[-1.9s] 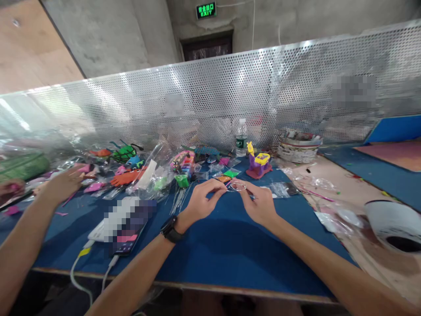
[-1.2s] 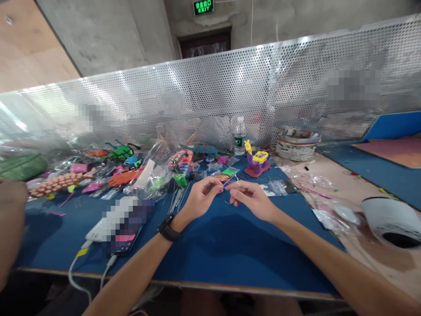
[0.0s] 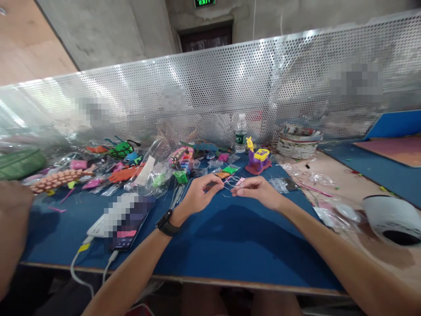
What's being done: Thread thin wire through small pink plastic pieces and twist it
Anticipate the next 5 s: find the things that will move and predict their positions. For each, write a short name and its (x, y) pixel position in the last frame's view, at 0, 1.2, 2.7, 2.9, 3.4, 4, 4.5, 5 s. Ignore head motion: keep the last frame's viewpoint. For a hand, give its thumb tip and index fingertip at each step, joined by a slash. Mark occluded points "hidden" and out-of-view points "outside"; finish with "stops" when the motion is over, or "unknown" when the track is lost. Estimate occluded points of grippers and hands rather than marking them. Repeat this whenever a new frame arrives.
left hand: (223, 185)/(223, 187) (223, 187)/(222, 191) (222, 186)/(222, 189) (222, 187)/(222, 190) (224, 183)/(224, 189) (220, 177)/(218, 185) (215, 177)/(216, 189) (215, 179)/(220, 186)
right hand: (237, 193)/(237, 192) (234, 199)/(240, 198) (235, 200)/(237, 201) (235, 198)/(238, 202) (235, 191)/(231, 192) (239, 189)/(231, 187) (228, 199)/(228, 198) (231, 192)/(227, 192)

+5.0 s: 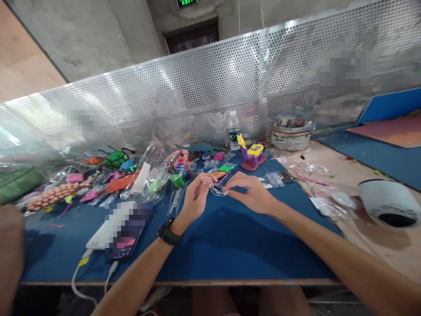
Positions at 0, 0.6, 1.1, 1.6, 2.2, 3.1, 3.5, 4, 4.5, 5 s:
thin silver wire: (218, 189) (220, 186) (222, 184) (223, 182) (218, 179) (220, 183) (220, 183) (222, 185) (223, 183) (225, 175)
left hand: (208, 180)/(213, 186) (209, 181)/(216, 191) (211, 181)/(216, 192) (212, 180)/(215, 189) (212, 178)/(213, 183) (222, 191)/(222, 190) (222, 190)/(221, 191) (222, 190)/(224, 185) (220, 186)/(222, 186) (219, 181)/(220, 180)
right hand: (225, 191)/(221, 192) (222, 194)/(223, 197) (225, 189)/(228, 194) (226, 189)/(226, 192) (226, 187)/(231, 187) (227, 188)/(218, 182) (227, 188)/(219, 182) (226, 185)/(221, 183) (225, 185)/(224, 185) (225, 186)/(221, 182)

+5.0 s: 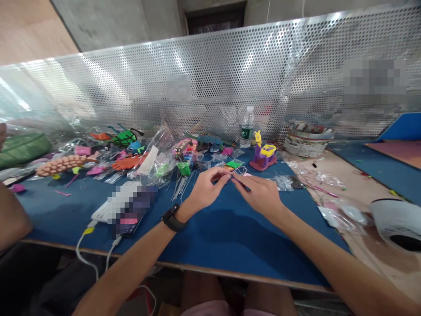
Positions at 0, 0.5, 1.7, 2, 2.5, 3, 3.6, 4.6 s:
thin silver wire: (237, 170) (238, 169) (233, 181) (233, 189) (231, 192) (237, 188) (233, 191) (234, 194)
left hand: (230, 175)/(231, 175) (232, 178)/(230, 178) (233, 182)/(231, 183) (233, 185)/(231, 187) (234, 191)/(228, 192) (237, 192)/(235, 190) (234, 191)/(232, 197) (230, 195)/(231, 198)
right hand: (235, 181)/(231, 176) (236, 180)/(236, 188) (236, 180)/(236, 184) (237, 185)/(230, 185) (233, 184)/(234, 187) (238, 177)/(234, 177) (237, 186)/(229, 186) (235, 190)/(234, 195)

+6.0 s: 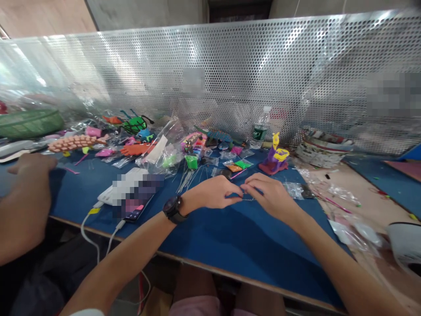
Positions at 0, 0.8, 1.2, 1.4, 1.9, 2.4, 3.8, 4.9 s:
left hand: (241, 200)/(242, 202) (240, 197)/(238, 198) (238, 196)/(237, 198) (235, 197)/(236, 199) (235, 197)/(235, 197) (236, 196)/(235, 198) (236, 194)/(237, 196) (243, 191)/(239, 194)
right hand: (244, 185)/(243, 195) (245, 190)/(237, 188) (244, 189)/(238, 190) (242, 190)/(239, 194) (241, 196)/(237, 191) (243, 191)/(241, 189) (244, 188)/(241, 190) (248, 188)/(237, 183)

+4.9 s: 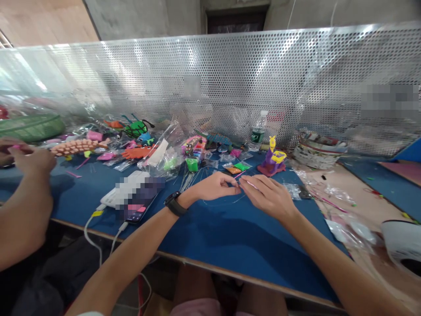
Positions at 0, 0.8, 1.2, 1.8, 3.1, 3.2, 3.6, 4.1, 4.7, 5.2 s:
thin silver wire: (238, 193) (238, 190) (240, 194) (238, 194) (241, 200) (244, 201) (243, 203) (255, 209) (255, 212) (239, 202)
left hand: (242, 192)/(239, 195) (232, 193)/(228, 197) (239, 195)/(236, 197) (238, 196)/(236, 198) (237, 201)/(235, 203) (238, 202)/(236, 205) (236, 203)/(231, 206) (243, 208)/(242, 211) (241, 209)/(237, 214) (233, 201)/(227, 207)
right hand: (247, 189)/(236, 184) (243, 188)/(241, 189) (243, 187)/(241, 186) (241, 187)/(238, 187) (243, 195)/(244, 199) (243, 196)/(246, 201) (243, 201)/(246, 205) (248, 203)/(252, 208) (247, 210)/(253, 211) (242, 204)/(244, 205)

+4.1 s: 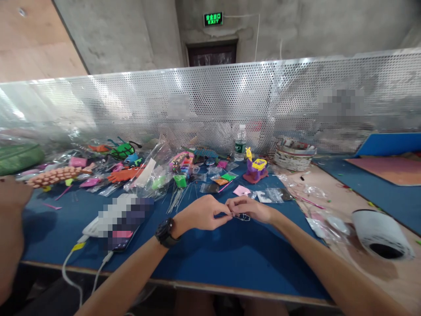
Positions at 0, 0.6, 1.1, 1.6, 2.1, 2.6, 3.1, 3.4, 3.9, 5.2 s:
thin silver wire: (241, 217) (240, 220) (227, 212) (228, 200) (226, 208) (223, 202) (226, 189) (230, 188) (235, 193) (225, 192)
left hand: (230, 218)/(230, 220) (228, 219)/(225, 224) (222, 212)/(217, 219) (229, 195)/(227, 201) (227, 190)/(232, 195) (224, 187)/(225, 190) (225, 190)/(226, 189) (227, 194)/(230, 193) (229, 200)/(236, 196) (219, 191)/(221, 189)
right hand: (233, 211)/(238, 216) (232, 219)/(239, 220) (229, 214)/(231, 215) (233, 187)/(228, 191) (237, 182)/(228, 188) (232, 188)/(227, 185) (231, 189)/(227, 186) (233, 188)/(231, 188) (235, 190)/(235, 191) (230, 198)/(231, 194)

